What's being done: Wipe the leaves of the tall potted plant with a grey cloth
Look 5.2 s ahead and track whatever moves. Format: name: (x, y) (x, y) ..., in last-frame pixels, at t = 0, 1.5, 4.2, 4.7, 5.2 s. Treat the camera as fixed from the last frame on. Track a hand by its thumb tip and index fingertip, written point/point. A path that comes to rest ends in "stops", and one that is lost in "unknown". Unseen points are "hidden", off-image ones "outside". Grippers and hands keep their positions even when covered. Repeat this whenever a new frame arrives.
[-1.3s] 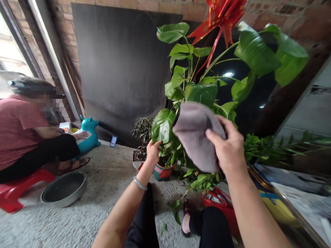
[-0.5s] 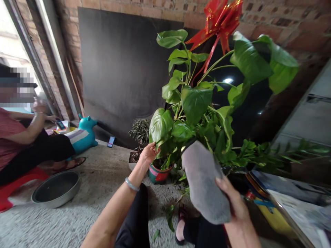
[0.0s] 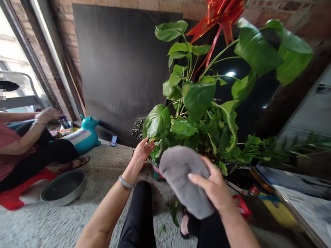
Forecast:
grey cloth: (186, 179) (197, 195) (206, 199) (181, 194) (182, 202)
left hand: (150, 138)/(148, 138) (180, 154)/(178, 156) unknown
right hand: (188, 170)/(191, 154) (202, 188)/(202, 174) (212, 194)/(209, 182) (184, 180)/(184, 172) (188, 195)/(186, 188)

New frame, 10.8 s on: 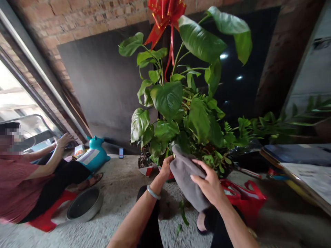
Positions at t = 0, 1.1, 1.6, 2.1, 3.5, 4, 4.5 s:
grey cloth: (189, 176) (213, 191) (196, 190) (193, 192) (181, 152) (206, 134) (182, 150)
left hand: (181, 160)/(177, 160) (168, 137)/(174, 135) (174, 130)/(170, 127) (181, 131)/(176, 130) unknown
right hand: (194, 172)/(191, 159) (218, 184)/(216, 171) (201, 178)/(199, 166) (197, 180)/(195, 169) (180, 154)/(184, 147) (204, 141)/(207, 133) (183, 156)/(185, 147)

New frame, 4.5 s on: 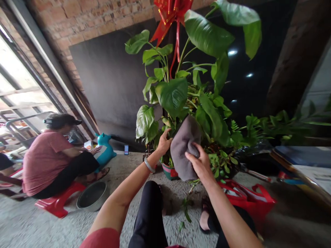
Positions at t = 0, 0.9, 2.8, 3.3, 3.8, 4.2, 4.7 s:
grey cloth: (186, 147) (186, 130) (194, 146) (182, 156) (192, 168) (277, 177) (231, 171)
left hand: (175, 139)/(173, 129) (151, 138)/(150, 135) (167, 104)/(171, 104) (150, 107)/(164, 114) unknown
right hand: (186, 153)/(189, 145) (186, 130)/(196, 117) (197, 139)/(200, 121) (183, 142)/(182, 125) (196, 165)/(195, 153) (286, 163)/(300, 152) (233, 152)/(233, 137)

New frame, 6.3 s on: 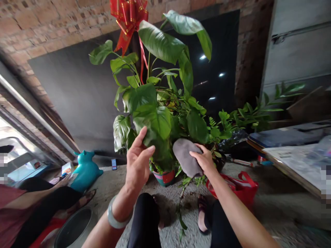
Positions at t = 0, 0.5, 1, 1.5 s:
grey cloth: (187, 156) (254, 189) (229, 113) (237, 107)
left hand: (153, 146)/(147, 126) (197, 155)/(200, 145) (197, 132)/(197, 128) (187, 138)/(188, 135)
right hand: (191, 149)/(191, 143) (251, 174)/(250, 160) (230, 114)/(239, 104) (232, 114)/(242, 103)

